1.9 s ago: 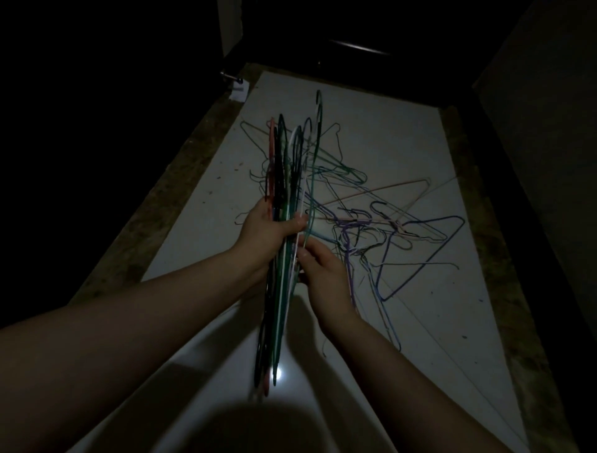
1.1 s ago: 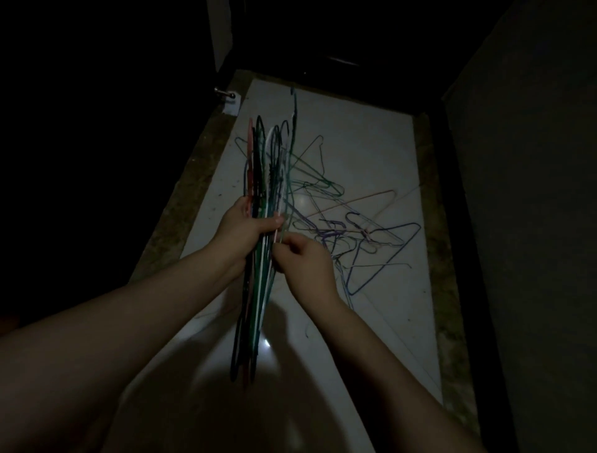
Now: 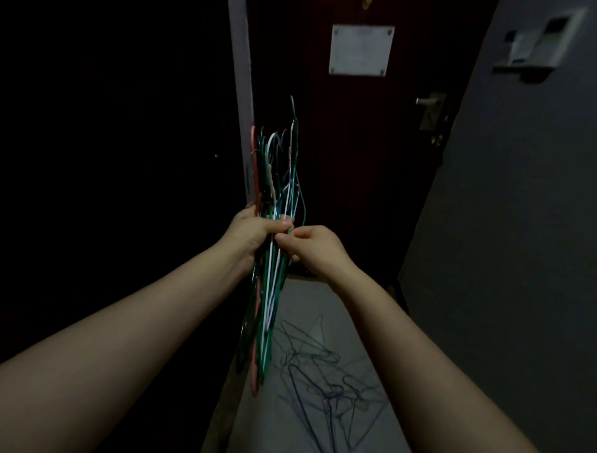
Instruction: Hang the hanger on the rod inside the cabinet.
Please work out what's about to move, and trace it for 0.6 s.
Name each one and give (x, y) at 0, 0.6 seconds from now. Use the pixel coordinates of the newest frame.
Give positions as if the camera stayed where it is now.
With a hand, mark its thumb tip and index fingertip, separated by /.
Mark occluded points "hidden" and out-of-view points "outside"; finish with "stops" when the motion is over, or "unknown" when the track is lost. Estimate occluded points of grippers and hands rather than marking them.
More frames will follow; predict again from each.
bunch of colored wire hangers: (272, 248) (185, 398)
left hand: (291, 226)/(285, 208) (230, 305)/(204, 262)
right hand: (271, 236)/(280, 254) (186, 228)/(184, 233)

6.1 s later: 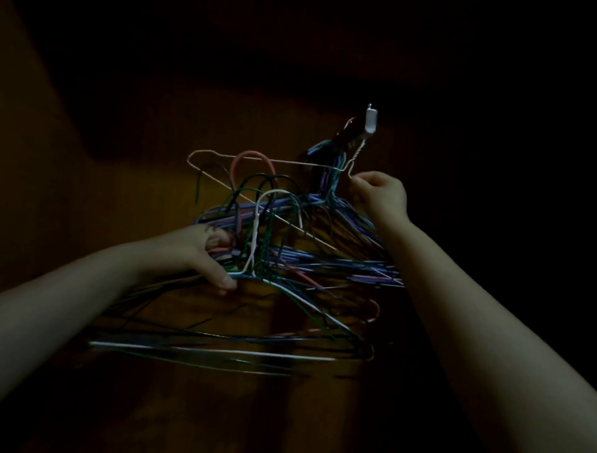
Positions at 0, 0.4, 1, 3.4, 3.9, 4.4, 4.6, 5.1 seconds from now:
bunch of colored wire hangers: hidden hidden (237, 397) hidden hidden (246, 363) (229, 438) outside
cream wire hanger: hidden (304, 224) (311, 245) hidden hidden hidden hidden hidden

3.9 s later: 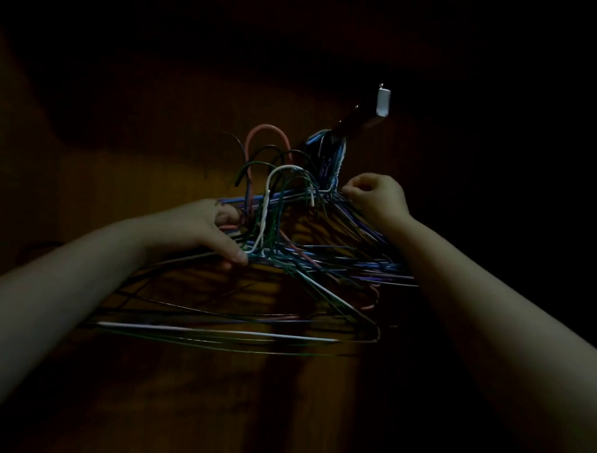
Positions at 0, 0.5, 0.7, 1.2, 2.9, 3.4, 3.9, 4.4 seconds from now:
bunch of colored wire hangers: hidden (240, 376) outside outside hidden hidden (236, 329) outside
dark green wire hanger: hidden hidden hidden hidden (368, 260) (322, 198) (309, 227) (329, 255)

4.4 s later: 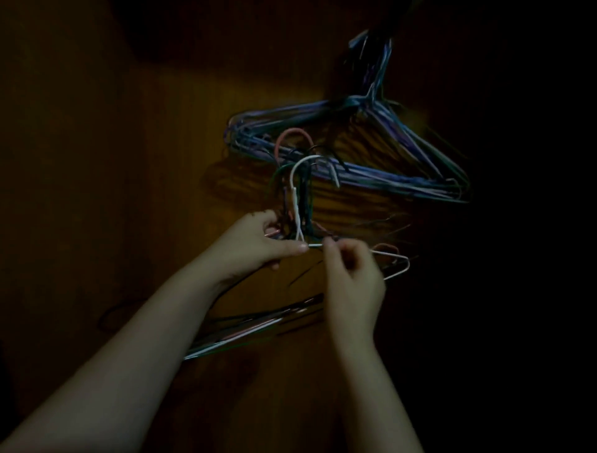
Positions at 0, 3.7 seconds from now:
bunch of colored wire hangers: (275, 285) (276, 230)
left hand: (309, 245)/(304, 228) (300, 193)/(302, 159)
right hand: (324, 235)/(324, 245) (400, 112)/(406, 107)

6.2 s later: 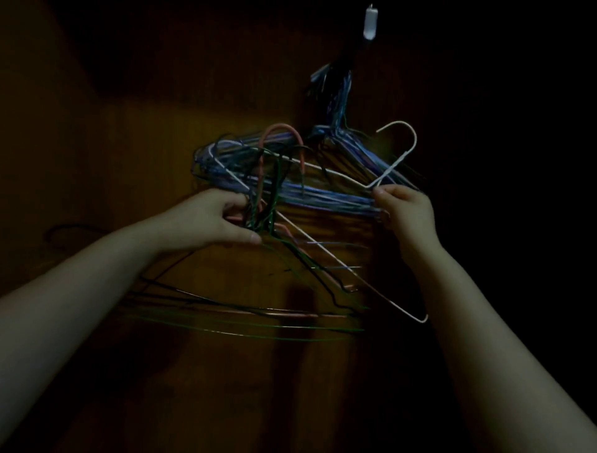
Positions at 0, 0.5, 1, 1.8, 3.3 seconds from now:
bunch of colored wire hangers: hidden (248, 222) (253, 226) (269, 329) (234, 375)
white wire hanger: (331, 215) (316, 139) (317, 164) (320, 167) (320, 167)
right hand: (373, 187)/(368, 196) (348, 104)/(346, 115) (339, 119)/(338, 125) (303, 286)/(297, 293) (343, 320)/(337, 321)

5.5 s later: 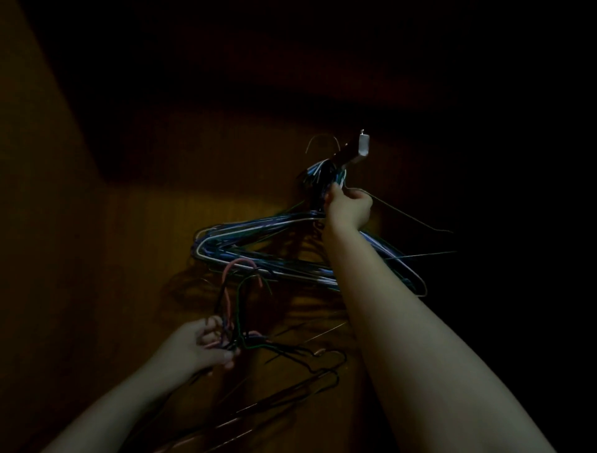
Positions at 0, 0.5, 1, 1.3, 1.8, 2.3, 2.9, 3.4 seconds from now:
bunch of colored wire hangers: hidden hidden (245, 379) (253, 387) (265, 432) outside outside outside
green wire hanger: (340, 224) (332, 236) (325, 248) (329, 254) (337, 266) hidden hidden hidden
thin green wire hanger: hidden hidden hidden hidden hidden outside (334, 446) (364, 407)

